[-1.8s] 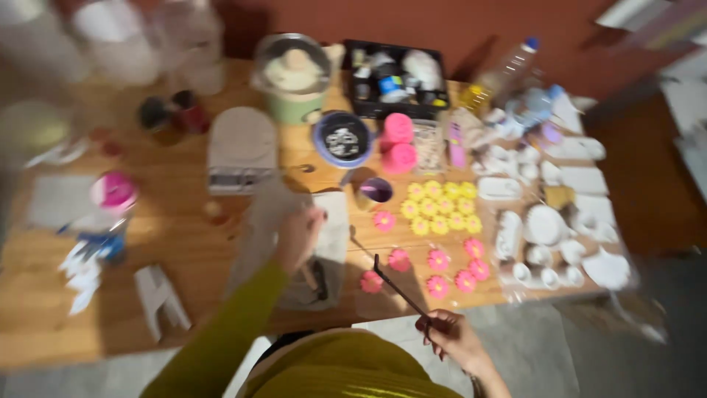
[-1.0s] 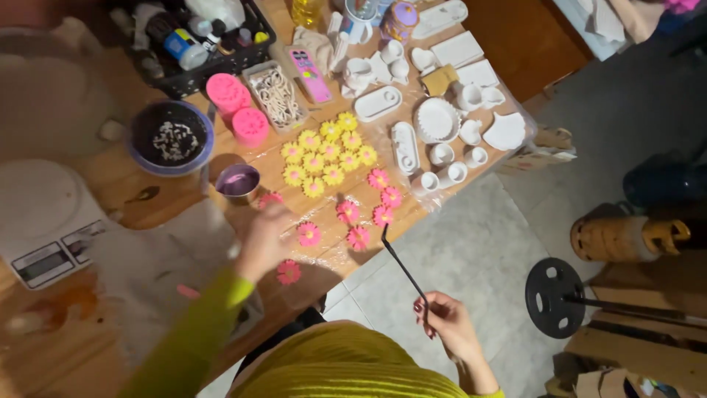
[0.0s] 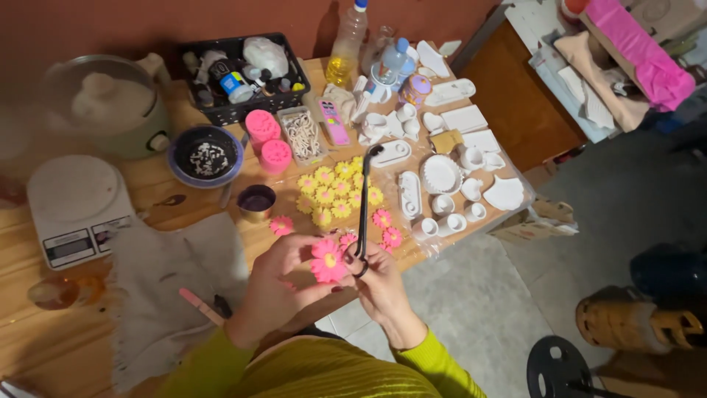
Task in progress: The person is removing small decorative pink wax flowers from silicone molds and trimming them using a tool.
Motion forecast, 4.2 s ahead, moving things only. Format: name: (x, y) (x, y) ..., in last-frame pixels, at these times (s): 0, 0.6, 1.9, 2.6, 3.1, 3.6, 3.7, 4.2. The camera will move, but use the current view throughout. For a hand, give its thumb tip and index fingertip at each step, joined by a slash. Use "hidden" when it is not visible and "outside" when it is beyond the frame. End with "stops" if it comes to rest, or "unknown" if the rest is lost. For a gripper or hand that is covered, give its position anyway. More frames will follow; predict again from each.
black wick trimmer scissors: (363, 212) (388, 230) (378, 250) (369, 206) (380, 279) (363, 286) stops
pink wax flower: (328, 261) (306, 250) (315, 266) stops
pink wax flower: (282, 227) (282, 227) (292, 226) (329, 253) (283, 232) (290, 245) stops
left hand: (336, 289)/(324, 238) (316, 265)/(305, 237) (294, 237)/(292, 217) (337, 275)/(333, 226) (280, 235)/(303, 218) (288, 238)/(299, 230) stops
right hand: (351, 259)/(351, 252) (396, 274)/(388, 266) (391, 286)/(385, 284) (348, 251)/(351, 248) (419, 326)/(388, 293) (405, 331)/(379, 305) (401, 329)/(378, 304) (398, 324)/(381, 306)

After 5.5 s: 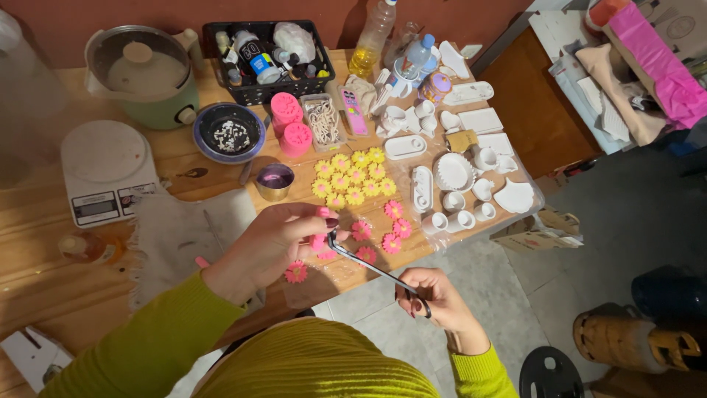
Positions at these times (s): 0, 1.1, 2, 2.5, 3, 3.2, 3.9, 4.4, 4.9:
black wick trimmer scissors: (376, 270) (376, 270) (273, 150) (421, 201) (490, 270) (499, 276) (394, 209) (361, 266) (356, 263)
pink wax flower: (321, 228) (320, 228) (208, 193) (304, 235) stops
pink wax flower: (361, 230) (361, 230) (361, 230) (361, 230) (361, 230) (371, 239) (349, 246) (263, 221) (291, 224)
left hand: (324, 220)/(334, 221) (323, 224)/(334, 222) (200, 183)/(205, 184) (312, 242)/(303, 229) (348, 248)/(351, 223) (366, 247)/(383, 224) (360, 267)/(359, 218) (255, 225)/(272, 198) (287, 220)/(299, 208)
right hand: (415, 310)/(402, 299) (408, 305)/(408, 302) (298, 141)/(282, 171) (455, 214)/(421, 234) (520, 300)/(478, 304) (530, 309)/(487, 311) (367, 246)/(370, 242) (401, 308)/(373, 276) (393, 307)/(367, 273)

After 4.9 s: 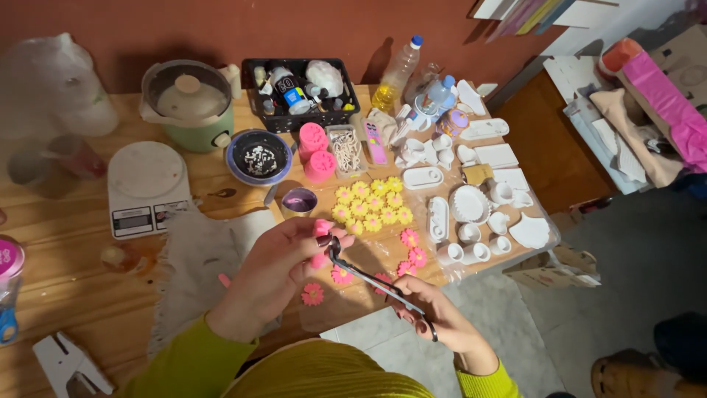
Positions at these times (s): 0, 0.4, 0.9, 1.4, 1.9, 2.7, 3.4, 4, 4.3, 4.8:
black wick trimmer scissors: (378, 285) (378, 283) (373, 286) (413, 251) (476, 294) (447, 270) (478, 299) (514, 346) (496, 309) (412, 231)
pink wax flower: (320, 243) (324, 243) (318, 246) (285, 235) (369, 254) stops
pink wax flower: (407, 270) (407, 270) (407, 270) (407, 270) (407, 270) (407, 270) (407, 270) (414, 276) (419, 273) (363, 268)
left hand: (318, 240)/(330, 229) (322, 240)/(328, 230) (317, 242)/(324, 233) (285, 231)/(293, 222) (380, 261)/(372, 245) (306, 272)/(301, 264) (277, 158)/(272, 157) (424, 286)/(423, 263) (431, 280)/(429, 260) (384, 287)/(380, 247)
right hand: (414, 331)/(387, 296) (416, 327)/(394, 300) (404, 323)/(403, 315) (433, 301)/(420, 290) (492, 335)/(468, 334) (467, 302)/(448, 305) (492, 335)/(477, 341) (525, 383)/(506, 385) (490, 343)/(489, 343) (387, 267)/(391, 266)

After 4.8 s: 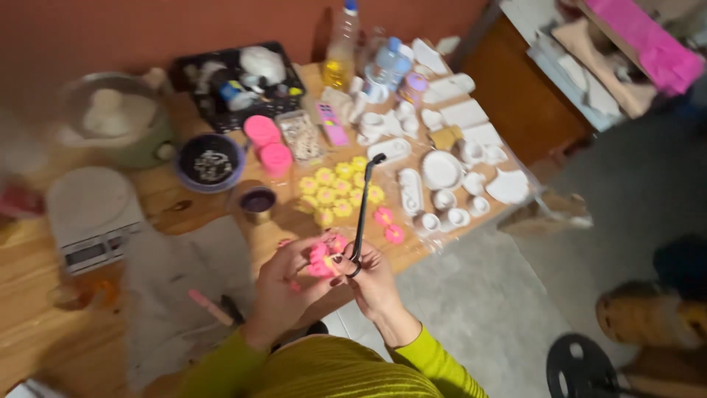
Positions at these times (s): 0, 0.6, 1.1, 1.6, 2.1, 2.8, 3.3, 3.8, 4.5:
black wick trimmer scissors: (361, 217) (304, 291) (302, 280) (300, 279) (303, 277) (305, 281) (310, 281) (310, 282) (349, 270)
pink wax flower: (323, 261) (228, 247) (232, 243) (230, 242) (228, 243) (229, 249) (229, 249) (229, 252) (244, 251)
left hand: (332, 282)/(323, 241) (208, 246)/(221, 231) (225, 242)/(226, 225) (225, 238)/(226, 226) (223, 240)/(226, 226) (227, 244)/(231, 229) (228, 244)/(234, 231) (228, 243)/(240, 234) (236, 237)/(262, 235)
right hand: (341, 259)/(345, 256) (336, 336)/(323, 304) (335, 319)/(326, 302) (328, 318)/(326, 300) (333, 315)/(336, 304) (338, 317)/(336, 307) (341, 312)/(346, 307) (347, 309)/(343, 308) (387, 284)/(357, 311)

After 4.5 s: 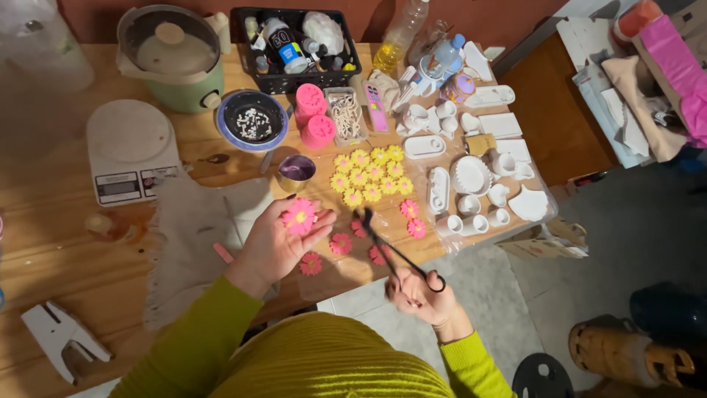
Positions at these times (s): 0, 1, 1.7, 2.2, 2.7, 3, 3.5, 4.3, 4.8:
black wick trimmer scissors: (395, 253) (419, 212) (454, 236) (484, 303) (451, 211) (409, 198) (375, 241) (369, 285) (371, 282)
pink wax flower: (299, 217) (396, 232) stops
pink wax flower: (416, 228) (416, 228) (416, 228) (426, 236) (416, 239) (364, 225) (304, 215) (308, 229) (311, 228)
left hand: (293, 202)/(317, 205) (305, 235)/(314, 229) (302, 134)/(297, 105) (428, 243)/(442, 223) (437, 251)/(453, 214) (376, 245)/(379, 201) (301, 244)/(305, 194) (300, 257)/(322, 209) (300, 256)/(324, 207)
right hand: (434, 273)/(397, 293) (409, 237)/(412, 232) (445, 262)/(447, 262) (475, 328)/(478, 330) (434, 246)/(441, 245) (383, 239)/(387, 238) (395, 288)/(375, 260) (398, 344)/(380, 308) (403, 333)/(384, 311)

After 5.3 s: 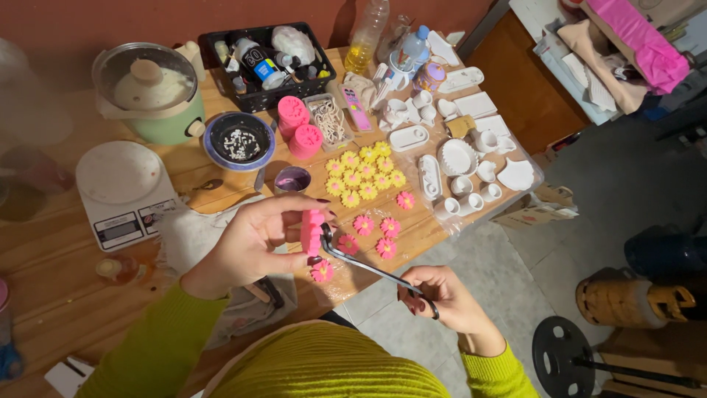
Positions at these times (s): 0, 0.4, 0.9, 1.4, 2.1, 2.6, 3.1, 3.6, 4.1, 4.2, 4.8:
black wick trimmer scissors: (376, 271) (371, 271) (325, 271) (410, 265) (398, 187) (404, 188) (426, 201) (398, 187) (430, 281) (438, 288) (426, 288)
pink wax flower: (312, 232) (309, 233) (270, 232) (335, 219) (335, 210) (335, 210) (335, 210) (335, 210) hidden hidden hidden
pink wax flower: (405, 200) (405, 200) (405, 200) (405, 200) (409, 197) (414, 204) (414, 214) (362, 227) (374, 225) (383, 229) (381, 238)
left hand: (307, 260)/(322, 208) (304, 260)/(319, 208) (272, 242)/(271, 228) (344, 224)/(334, 206) (312, 246)/(309, 233) (306, 251)/(307, 241) (240, 146)/(240, 128) (370, 239)/(367, 200) (372, 257)/(379, 198) (380, 256)/(393, 213) (376, 244)/(394, 228)
right hand: (415, 312)/(402, 297) (405, 303)/(402, 297) (354, 282)/(346, 302) (436, 282)/(415, 300) (401, 203)/(417, 199) (406, 207)/(418, 200) (412, 225)/(428, 219) (372, 229)/(384, 218) (464, 331)/(434, 295) (473, 344)/(445, 302) (443, 351)/(455, 292)

